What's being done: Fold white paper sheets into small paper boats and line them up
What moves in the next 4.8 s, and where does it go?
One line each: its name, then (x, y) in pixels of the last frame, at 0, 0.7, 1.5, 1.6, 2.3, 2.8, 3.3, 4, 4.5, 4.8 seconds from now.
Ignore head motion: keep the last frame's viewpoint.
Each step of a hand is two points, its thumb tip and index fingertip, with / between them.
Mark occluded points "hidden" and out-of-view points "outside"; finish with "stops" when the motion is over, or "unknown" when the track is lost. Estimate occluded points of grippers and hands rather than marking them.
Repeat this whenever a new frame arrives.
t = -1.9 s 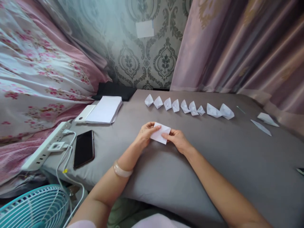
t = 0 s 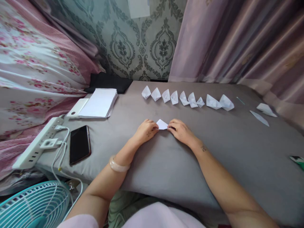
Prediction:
left hand: (158, 129)/(158, 130) (155, 127)/(152, 129) (155, 127)/(162, 126) (155, 128)/(163, 127) (154, 126)/(151, 129) (153, 127)/(152, 127) (157, 126)/(155, 127) (165, 125)/(163, 124) (161, 120)/(159, 120) (162, 122)/(161, 121)
right hand: (169, 128)/(166, 129) (167, 124)/(169, 127) (170, 125)/(172, 125) (173, 123)/(172, 122) (161, 132)/(161, 128) (160, 133)/(159, 127) (165, 125)/(165, 121) (164, 123)/(163, 124) (164, 121)/(166, 121) (165, 120)/(166, 119)

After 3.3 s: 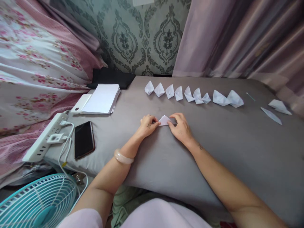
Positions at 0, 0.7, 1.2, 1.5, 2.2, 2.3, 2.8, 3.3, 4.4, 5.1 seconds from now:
white folded paper boat: (164, 120) (168, 125) (165, 117) (167, 118) (168, 118) (168, 119) (170, 115) (169, 121) (163, 121) (162, 121)
left hand: (160, 123)/(158, 124) (169, 121)/(166, 121) (164, 117)/(162, 116) (166, 119)/(164, 118) (167, 120)/(164, 118) (168, 120)/(164, 118) (168, 115)/(165, 117) (169, 118)/(168, 120) (165, 116)/(164, 116) (163, 115)/(160, 119)
right hand: (169, 122)/(169, 118) (167, 120)/(166, 121) (167, 117)/(170, 117) (169, 117)/(170, 116) (170, 117)/(172, 116) (170, 116)/(173, 115) (169, 112)/(168, 114) (171, 117)/(169, 121) (165, 119)/(165, 117) (160, 120)/(160, 126)

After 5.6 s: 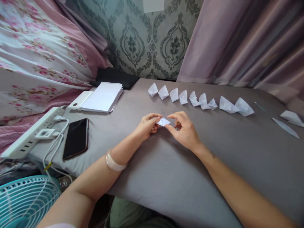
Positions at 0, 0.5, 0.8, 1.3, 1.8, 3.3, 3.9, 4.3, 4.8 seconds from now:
white folded paper boat: (163, 122) (163, 124) (164, 122) (163, 121) (164, 121) (165, 128) stops
left hand: (161, 118)/(162, 117) (163, 116)/(163, 125) (169, 123)/(170, 120) (166, 120)/(166, 120) (169, 120)/(168, 120) (167, 124)/(163, 123) (161, 123)/(162, 121) (161, 129)/(161, 127) (159, 128)/(159, 128)
right hand: (167, 124)/(168, 118) (167, 124)/(165, 122) (169, 124)/(166, 121) (167, 123)/(165, 122) (167, 123)/(165, 122) (169, 123)/(168, 122) (174, 123)/(170, 117) (179, 125)/(172, 126) (171, 132)/(171, 128)

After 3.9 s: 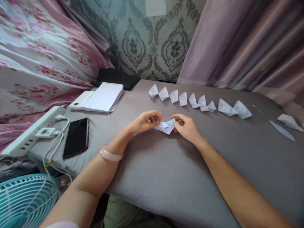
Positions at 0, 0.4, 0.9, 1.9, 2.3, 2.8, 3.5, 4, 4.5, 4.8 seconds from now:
white folded paper boat: (166, 127) (166, 128) (166, 127) (165, 119) (165, 115) (165, 115) (162, 118) (164, 119) (162, 120) (164, 123)
left hand: (160, 123)/(162, 122) (160, 130)/(160, 128) (159, 129)/(159, 129) (161, 121)/(157, 120) (159, 114)/(156, 109) (159, 112)/(155, 103) (164, 117)/(159, 122) (165, 117)/(159, 125) (167, 121)/(162, 122) (164, 115)/(160, 122)
right hand: (174, 124)/(170, 119) (178, 126)/(171, 126) (170, 133)/(171, 129) (169, 123)/(170, 124) (171, 117)/(172, 118) (171, 116)/(173, 111) (167, 122)/(168, 122) (162, 125)/(163, 130) (162, 128)/(162, 132) (161, 131)/(162, 134)

